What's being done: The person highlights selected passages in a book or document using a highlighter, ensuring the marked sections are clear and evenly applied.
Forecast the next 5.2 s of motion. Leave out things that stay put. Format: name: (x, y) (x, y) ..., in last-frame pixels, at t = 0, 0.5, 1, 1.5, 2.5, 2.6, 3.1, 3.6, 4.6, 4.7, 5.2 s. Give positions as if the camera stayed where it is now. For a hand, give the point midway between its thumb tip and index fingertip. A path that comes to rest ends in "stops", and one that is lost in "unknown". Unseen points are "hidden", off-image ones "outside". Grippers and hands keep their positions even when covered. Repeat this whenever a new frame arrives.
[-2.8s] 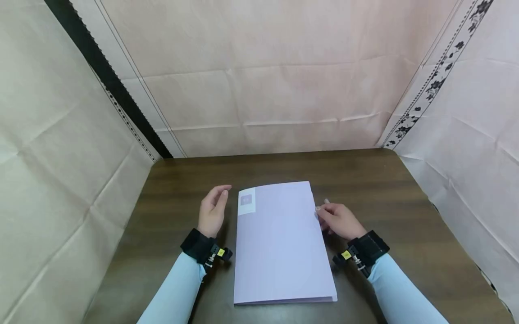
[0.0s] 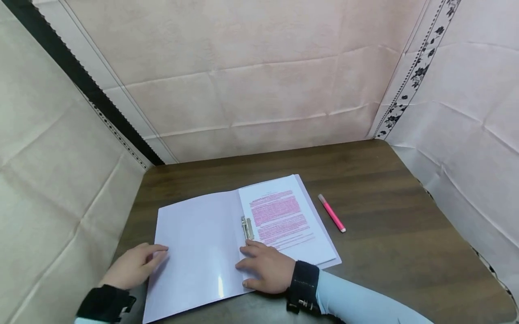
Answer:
lavender document folder: (242, 239) (242, 234) (244, 222) (238, 215) (232, 210) stops
printed page heavily marked in pink: (282, 223) (282, 223) (282, 223) (282, 223) (272, 202) (272, 202) (263, 196) (241, 188) (218, 208) stops
left hand: (167, 252) (248, 263) (257, 253) (253, 240) (251, 227) (251, 228) (291, 270) (294, 259) (260, 234) (257, 233) (251, 235)
right hand: (238, 277) (251, 262) (310, 221) (311, 221) (303, 218) (304, 221) (288, 215) (248, 224) (273, 235) (275, 237) (286, 242)

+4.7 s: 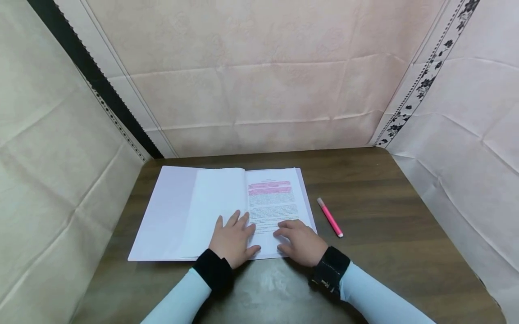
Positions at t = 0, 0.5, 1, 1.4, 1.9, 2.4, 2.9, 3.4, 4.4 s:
pink highlighter: (332, 220) (332, 220) (334, 227) (319, 219) (263, 225) (265, 225) (276, 226) (283, 229) (212, 216)
clear highlighter cap: (320, 202) (320, 202) (321, 203) (321, 195) (286, 218) (284, 221) (290, 224) (293, 226) hidden
left hand: (255, 237) (249, 239) (252, 238) (261, 226) (278, 225) (277, 228) (282, 232) (283, 234) (217, 219)
right hand: (274, 242) (285, 248) (317, 203) (316, 197) (286, 218) (279, 222) (286, 225) (288, 227) unknown

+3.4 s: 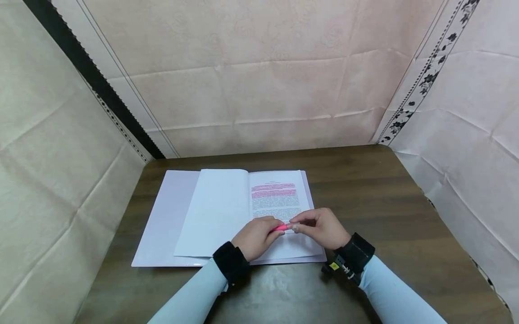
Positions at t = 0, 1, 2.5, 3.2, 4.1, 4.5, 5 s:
printed page heavily marked in pink: (217, 212) (217, 212) (217, 212) (217, 212) (217, 212) (217, 212) (214, 225)
pink highlighter: (280, 229) (209, 216) (263, 214) (310, 187) (339, 193) stops
clear highlighter cap: (293, 226) hidden (336, 192) stops
left hand: (284, 233) (217, 218) (263, 206) (265, 204) (243, 214) (251, 205) (249, 214)

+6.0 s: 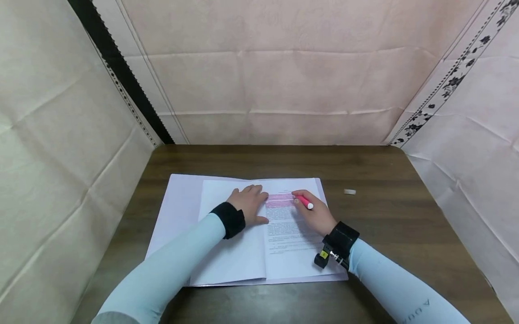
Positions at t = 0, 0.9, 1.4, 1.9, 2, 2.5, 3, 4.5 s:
pink highlighter: (304, 202) (284, 194) (282, 196) (281, 198) (282, 198) (282, 197) (284, 196) (290, 194)
right hand: (292, 197) (275, 195) (272, 200) (271, 202) (270, 202) (272, 202) (274, 201) (283, 199)

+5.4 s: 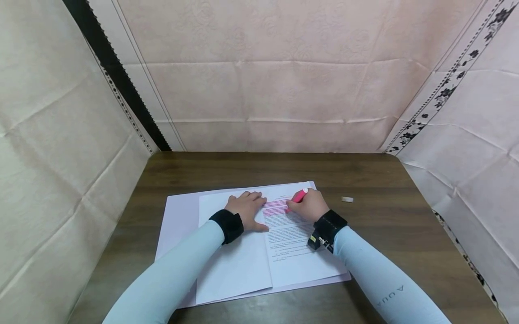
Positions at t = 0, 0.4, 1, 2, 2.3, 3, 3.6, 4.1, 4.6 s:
pink highlighter: (297, 199) (299, 199) (304, 197) (308, 197) (310, 197) (307, 194) (283, 192) (276, 198) (275, 199)
right hand: (289, 206) (292, 206) (296, 205) (301, 204) (303, 203) (299, 200) (273, 195) (267, 201) (268, 203)

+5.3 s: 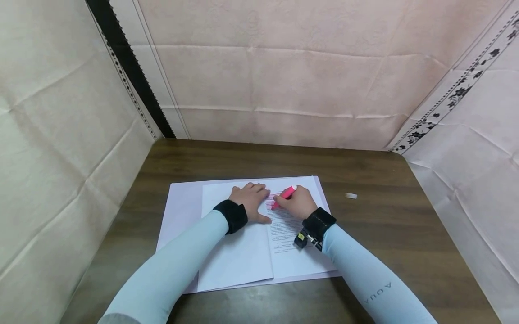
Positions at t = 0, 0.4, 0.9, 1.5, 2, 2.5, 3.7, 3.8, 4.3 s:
pink highlighter: (285, 196) (287, 195) (289, 195) (293, 195) (297, 194) (300, 193) (309, 192) stops
right hand: (279, 199) (281, 199) (282, 200) (286, 201) (290, 200) (293, 200) (301, 199) stops

